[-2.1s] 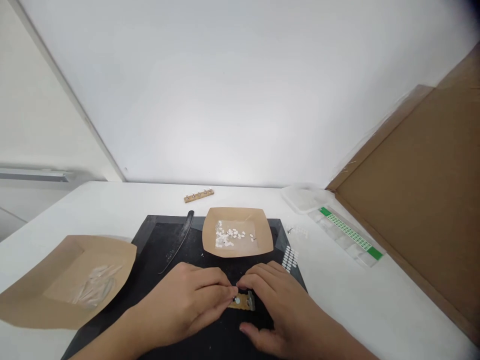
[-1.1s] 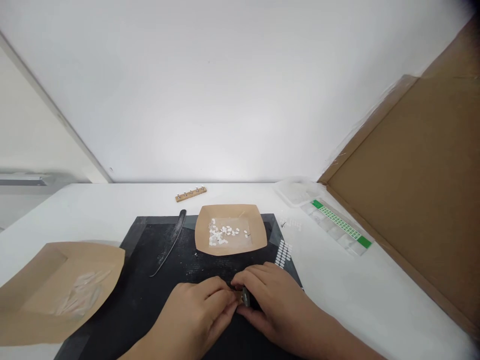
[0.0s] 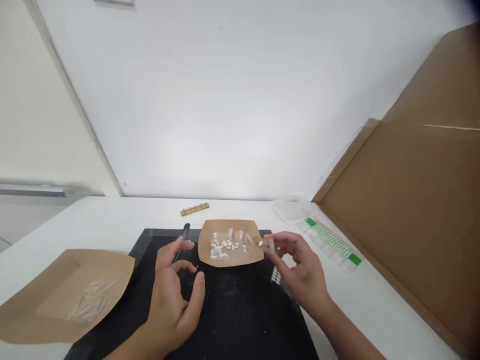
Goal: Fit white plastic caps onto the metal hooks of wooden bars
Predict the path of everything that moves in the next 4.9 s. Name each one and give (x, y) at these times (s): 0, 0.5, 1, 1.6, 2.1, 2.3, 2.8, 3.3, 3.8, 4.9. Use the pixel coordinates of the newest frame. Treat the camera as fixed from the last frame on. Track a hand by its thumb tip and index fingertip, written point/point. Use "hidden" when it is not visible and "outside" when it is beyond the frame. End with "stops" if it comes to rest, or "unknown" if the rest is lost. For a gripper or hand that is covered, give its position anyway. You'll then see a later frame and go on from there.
wooden bar with clear-tipped metal hooks: (250, 241) (270, 225) (266, 222) (256, 205) (250, 207) stops
wooden bar with white-capped metal hooks: (194, 209) (194, 209) (194, 209) (194, 209) (194, 209) (194, 209) (195, 207) (204, 218) (221, 238) (228, 311)
left hand: (196, 269)/(181, 238) (203, 269)/(208, 247) (207, 277)/(215, 285) (207, 279)/(207, 289) (204, 271)/(207, 280) (203, 285)/(203, 298) (209, 300)/(212, 296) (205, 304)/(212, 278) (176, 331)/(184, 258) (221, 314)/(226, 306)
right hand: (269, 248)/(273, 237) (282, 228)/(289, 225) (281, 226)/(289, 225) (266, 201)/(269, 198) unknown

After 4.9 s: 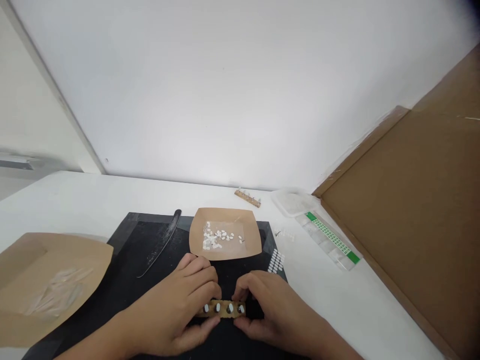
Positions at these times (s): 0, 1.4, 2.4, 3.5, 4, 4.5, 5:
left hand: (212, 314)/(218, 307) (219, 311)/(218, 311) (218, 309)/(216, 316) (221, 336)/(218, 318) (219, 328)/(222, 316) (219, 322)/(218, 314) (212, 328)/(199, 299)
right hand: (243, 320)/(239, 301) (237, 308)/(244, 311) (233, 314)/(232, 311) (235, 307)/(232, 313) (232, 307)/(228, 316) (229, 312)/(227, 311) (232, 312)/(226, 308)

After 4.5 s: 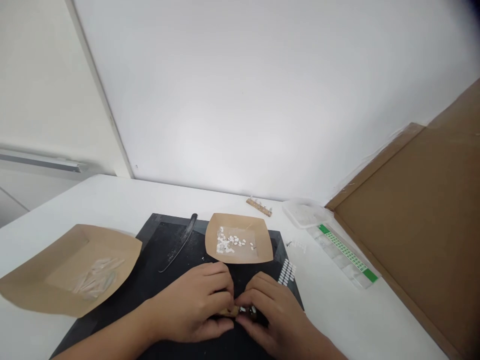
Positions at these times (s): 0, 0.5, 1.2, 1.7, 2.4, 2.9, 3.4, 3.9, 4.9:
wooden bar with white-capped metal hooks: (233, 311) (228, 310) (231, 309) (231, 308) (224, 306) (224, 307) (225, 308) (225, 309) (225, 312)
left hand: (232, 321)/(231, 313) (225, 328)/(213, 298) (222, 315)/(224, 295) (226, 315)/(235, 278) (227, 326)/(217, 300) (210, 308)/(214, 305) (209, 304)/(216, 312) (211, 303)/(216, 312) (201, 304)/(211, 308)
right hand: (241, 313)/(239, 312) (243, 314)/(239, 309) (247, 310)/(242, 310) (249, 310)/(246, 306) (232, 313)/(227, 302) (235, 312)/(229, 304) stops

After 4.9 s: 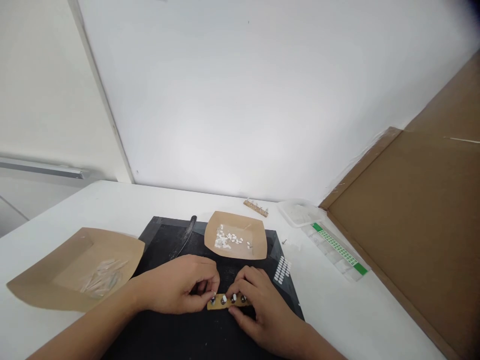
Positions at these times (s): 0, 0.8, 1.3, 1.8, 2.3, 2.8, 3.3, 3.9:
small metal hook with white cap: hidden (231, 284) (236, 298) (237, 298) (241, 301) (246, 302) (241, 303) (239, 302)
left hand: (202, 297)/(211, 301) (225, 281)/(225, 283) (231, 293)/(231, 297) (233, 293)/(232, 299) (235, 304)/(240, 304) (234, 309)/(246, 299) (230, 300)/(239, 301) (225, 299)/(232, 304)
right hand: (237, 308)/(230, 300) (230, 302)/(233, 292) (241, 308)/(237, 313) (244, 305)/(237, 312) (242, 305)/(237, 314) (246, 303)/(242, 308) (242, 300)/(244, 315) (237, 302)/(243, 316)

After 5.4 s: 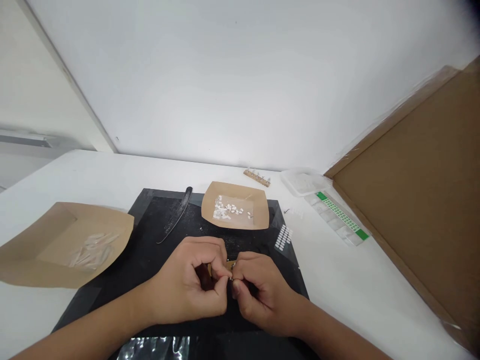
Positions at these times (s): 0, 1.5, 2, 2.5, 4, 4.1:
left hand: (224, 280)/(221, 287) (227, 275)/(226, 286) (232, 284)/(224, 286) (234, 279)/(231, 282) (232, 285)/(230, 291) (232, 287)/(230, 292)
right hand: (233, 285)/(246, 299) (237, 283)/(250, 298) (237, 285)/(249, 301) (240, 280)/(246, 305) (239, 287)/(232, 302) (239, 286)/(232, 301)

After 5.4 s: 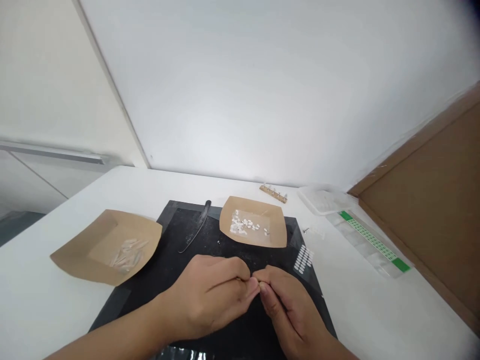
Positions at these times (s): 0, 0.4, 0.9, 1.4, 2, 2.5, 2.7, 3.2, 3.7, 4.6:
small metal hook with white cap: (259, 284) (257, 284) (255, 286) (258, 287) (255, 308) (264, 324) (263, 325) hidden hidden hidden
small clear sheet of white adhesive dots: hidden hidden hidden (315, 233) (315, 233) (300, 228) (294, 226) stops
left hand: (248, 284)/(243, 301) (251, 288)/(247, 293) (252, 293)/(256, 284) (250, 292)/(254, 287) (243, 306)/(253, 315) (251, 322)/(264, 334) (250, 319)/(265, 331) (234, 278)/(236, 280) (235, 267)/(242, 268) (234, 265)/(239, 265)
right hand: (261, 285)/(251, 298) (258, 284)/(247, 291) (259, 286)/(245, 289) (258, 287)/(251, 289) (330, 241)/(334, 229) (301, 229)/(304, 227) (295, 229)/(296, 228) (302, 229)/(306, 224) (291, 201)/(284, 190) (286, 192)/(284, 191)

